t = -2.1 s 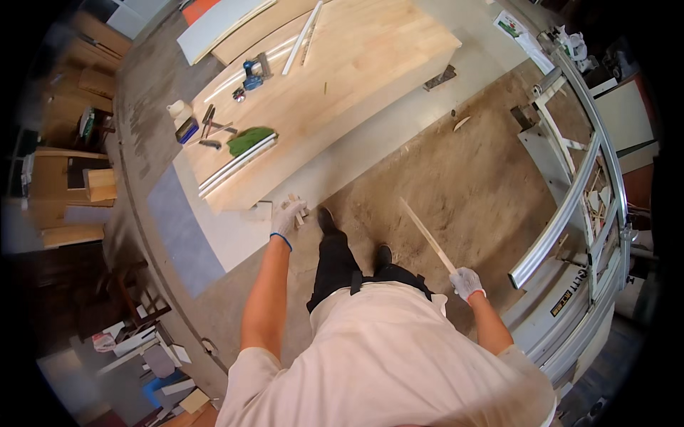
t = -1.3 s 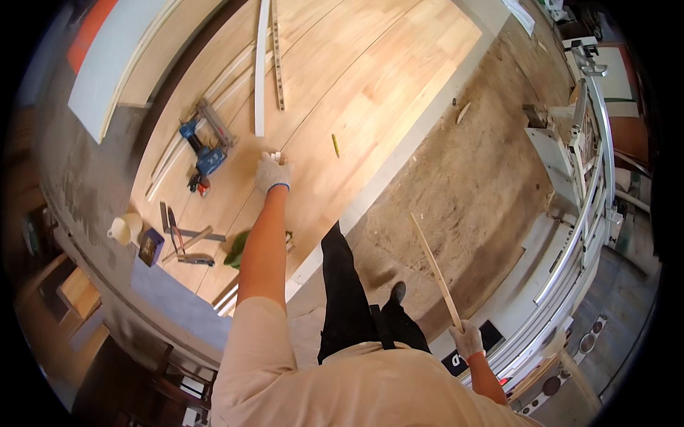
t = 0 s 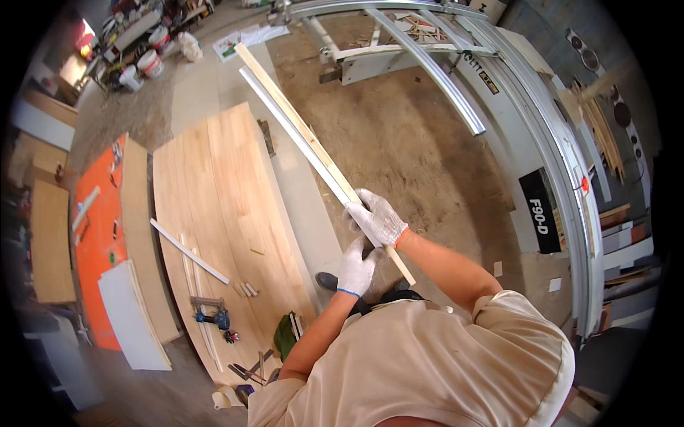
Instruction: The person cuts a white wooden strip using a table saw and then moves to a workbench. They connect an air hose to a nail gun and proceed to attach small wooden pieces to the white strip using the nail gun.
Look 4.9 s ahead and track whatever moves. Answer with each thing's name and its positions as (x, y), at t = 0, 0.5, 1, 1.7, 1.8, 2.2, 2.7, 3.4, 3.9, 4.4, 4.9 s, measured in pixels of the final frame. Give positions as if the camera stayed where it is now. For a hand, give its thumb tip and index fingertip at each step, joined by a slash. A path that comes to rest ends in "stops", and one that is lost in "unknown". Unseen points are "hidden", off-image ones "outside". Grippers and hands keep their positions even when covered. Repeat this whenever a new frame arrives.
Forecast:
white-faced wooden strip: (326, 160) (482, 210) (528, 178) (553, 151) (555, 146) (561, 138) (562, 125) (560, 132) (543, 128) (548, 128) (556, 127)
white-faced wooden strip: (315, 162) (485, 222) (538, 189) (565, 163) (565, 160) (567, 148) (574, 131) (577, 132) (552, 126) (551, 126) (562, 128)
left hand: (378, 247)/(372, 237) (462, 152)/(466, 148) (526, 138)/(522, 135) (544, 103)/(536, 92) (544, 100)/(537, 90) (541, 89)/(532, 80) (541, 88)/(533, 81) (558, 135)/(556, 124) (543, 130)/(536, 125) (549, 132)/(543, 125) (556, 129)/(551, 119)
right hand: (348, 206)/(347, 209) (488, 252)/(479, 255) (525, 238)/(531, 220) (556, 197)/(561, 183) (557, 190)/(562, 177) (571, 161)/(572, 152) (574, 150)/(575, 141) (572, 146)/(571, 141) (575, 181)/(573, 182) (567, 234)/(563, 234) (561, 236)/(558, 241)

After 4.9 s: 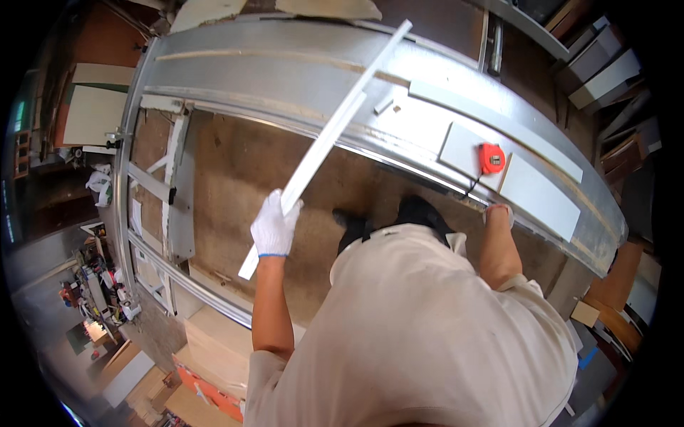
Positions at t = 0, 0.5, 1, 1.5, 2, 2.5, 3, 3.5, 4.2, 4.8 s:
white-faced wooden strip: (302, 181) (267, 177) (230, 128) (188, 104) (183, 78) (163, 68) (155, 81) stops
white-faced wooden strip: (320, 144) (279, 139) (243, 94) (195, 76) (185, 64) (165, 57) (156, 71) (158, 72) (162, 75) (160, 78)
metal sliding saw table with crosscut fence: (219, 73) (219, 73) (219, 73) (219, 73) (219, 73) (197, 86) (179, 93) stops
left hand: (300, 203)/(280, 193) (267, 197)/(250, 189) (229, 144)/(219, 142) (189, 107)/(193, 114) (167, 130)/(168, 124) (186, 146)/(190, 150) (141, 128)/(146, 129) (143, 123)/(147, 122) (149, 124)/(153, 124) (149, 122)/(153, 120)
right hand: (490, 207)/(491, 214) (496, 217)/(496, 223) (490, 230)/(485, 236) (216, 84)/(231, 90) (177, 72)/(188, 77) (160, 57)/(167, 62) (156, 67)/(164, 68) (159, 68)/(168, 69) (159, 73)/(163, 75) (160, 74)/(162, 75)

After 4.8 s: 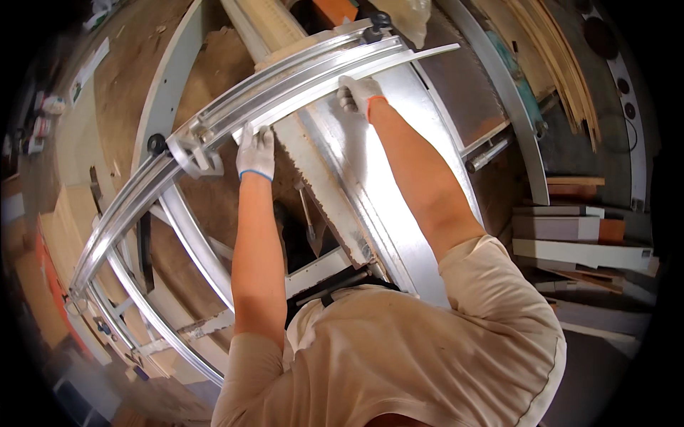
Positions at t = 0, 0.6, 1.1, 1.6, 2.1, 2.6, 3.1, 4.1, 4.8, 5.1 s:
white-faced wooden strip: (318, 84) (318, 90) (317, 89) (319, 84) (327, 82) (329, 80) (327, 79) (316, 82) (230, 265) (240, 305)
white-faced wooden strip: (337, 83) (335, 88) (335, 88) (340, 81) (356, 76) (356, 76) (353, 75) (319, 88) (233, 267) (242, 306)
metal sliding saw table with crosscut fence: (347, 171) (351, 172) (350, 171) (345, 169) (353, 161) (353, 156) (355, 153) (347, 169) (387, 255) (387, 255)
left hand: (250, 124)/(254, 119) (251, 123)/(254, 118) (253, 122)/(255, 118) (242, 128)/(253, 125) (301, 104)/(282, 74) (297, 104)/(279, 75) (299, 102)/(281, 73) (242, 126)/(248, 123) (202, 363)/(201, 348) (213, 399)/(215, 387)
right hand: (344, 79)/(347, 91) (344, 79)/(347, 92) (345, 79)/(347, 91) (340, 79)/(339, 92) (336, 83)/(332, 93) (357, 72)/(351, 82) (358, 70)/(354, 78) (377, 213)/(376, 228) (342, 290)/(348, 285) (363, 279)/(365, 273)

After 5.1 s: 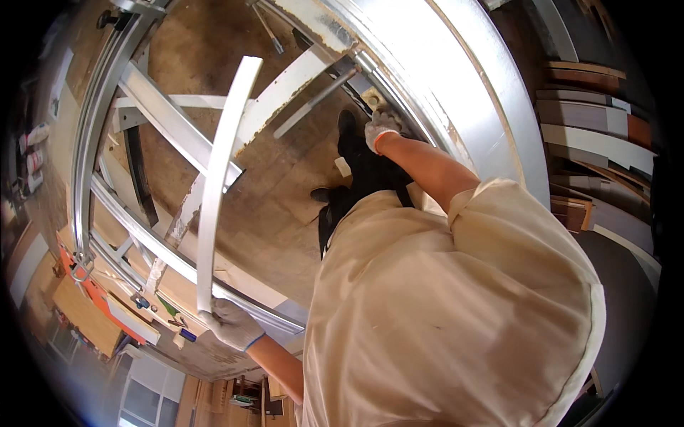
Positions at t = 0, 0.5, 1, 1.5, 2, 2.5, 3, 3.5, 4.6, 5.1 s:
white-faced wooden strip: (217, 176) (260, 215) (279, 233) (263, 281) (262, 274) (300, 287) (286, 284) (297, 274) (269, 266) (314, 320)
white-faced wooden strip: (220, 178) (263, 217) (282, 235) (266, 283) (264, 277) (301, 289) (288, 286) (297, 282) (270, 273) (318, 321)
metal sliding saw table with crosscut fence: (379, 27) (379, 27) (404, 64) outside outside (396, 77) (399, 79) (409, 80) (172, 251) outside
left hand: (196, 316)/(200, 298) (218, 326)/(223, 314) (219, 324)/(225, 314) (234, 318)/(241, 315) (238, 309)/(241, 307) (275, 321)/(274, 316) (264, 302)/(253, 299) (264, 302)/(257, 300) (243, 287)/(235, 285) (307, 340)/(302, 336)
right hand: (374, 134)/(376, 128) (376, 121)/(378, 116) (366, 153)/(369, 152) (231, 128)/(237, 117) (234, 124)/(243, 116) (289, 164)/(293, 156) (427, 197)/(427, 191) (436, 213)/(436, 206) (458, 235)/(459, 227) (371, 250)/(367, 238)

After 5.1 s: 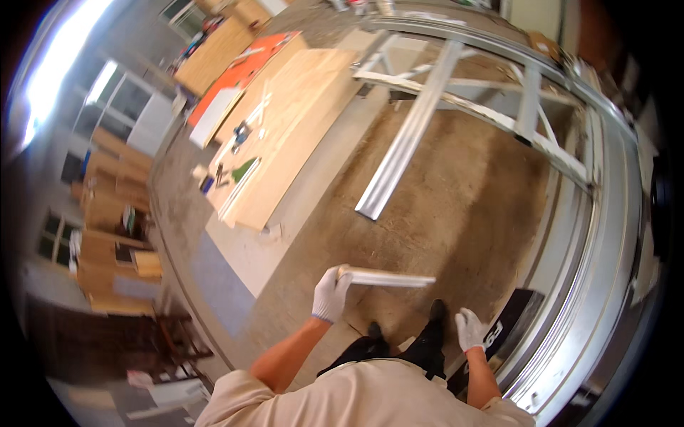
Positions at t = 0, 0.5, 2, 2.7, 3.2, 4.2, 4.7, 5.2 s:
white-faced wooden strip: (385, 278) (260, 337) (180, 276) hidden hidden (176, 256) (154, 239) (149, 186)
white-faced wooden strip: (385, 283) (265, 341) (183, 279) hidden hidden (178, 258) (155, 241) (150, 187)
bunch of small wooden pieces: hidden (260, 133) (260, 133) (259, 131) (260, 142) (194, 200) (194, 184) (179, 158)
left hand: (347, 276)/(344, 269) (241, 341)/(250, 339) (192, 284)/(192, 288) (190, 249)/(187, 254) (197, 229)/(194, 234) (190, 267)/(188, 271) (164, 245)/(163, 249) (161, 212)/(160, 215)
right hand: (456, 319)/(460, 313) (324, 334)/(319, 318) (259, 233)/(270, 232) (260, 138)/(273, 134) (263, 149)/(269, 149) (201, 204)/(209, 207) (202, 191)/(207, 193) (187, 164)/(188, 166)

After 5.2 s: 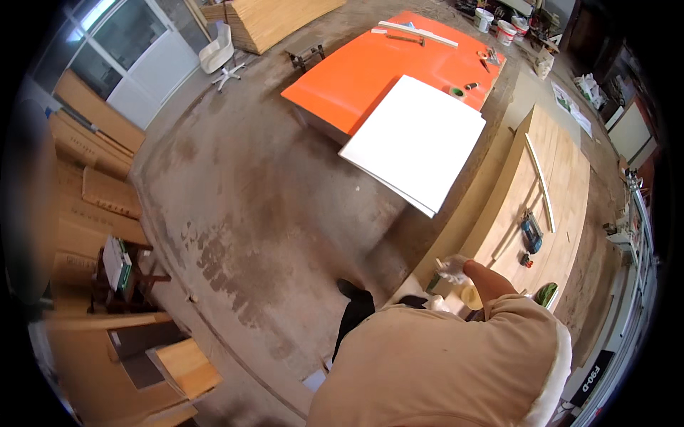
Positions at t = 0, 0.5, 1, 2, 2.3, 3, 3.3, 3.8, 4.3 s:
white-faced wooden strip: (310, 331) (238, 163) (240, 42) (328, 43) (328, 48) (362, 47) (368, 43) (380, 33) hidden
white-faced wooden strip: (313, 332) (243, 168) (244, 45) (330, 43) (330, 49) (363, 50) (370, 47) (378, 34) hidden
bunch of small wooden pieces: (440, 265) (339, 141) (237, 42) (326, 34) (323, 38) (362, 34) (374, 30) (383, 31) hidden
left hand: (334, 369)/(330, 372) (247, 192)/(244, 192) (250, 76)/(249, 73) (240, 59)/(239, 61) (238, 65)/(237, 68) (277, 23)/(278, 25) (295, 19)/(296, 22) (332, 13)/(332, 16) outside/(347, 2)
right hand: (437, 272)/(442, 278) (355, 162)/(360, 174) (259, 61)/(255, 65) (333, 54)/(338, 58) (329, 61)/(334, 65) (360, 59)/(367, 63) (362, 55)/(375, 59) (376, 32)/(378, 36) (395, 16)/(396, 18)

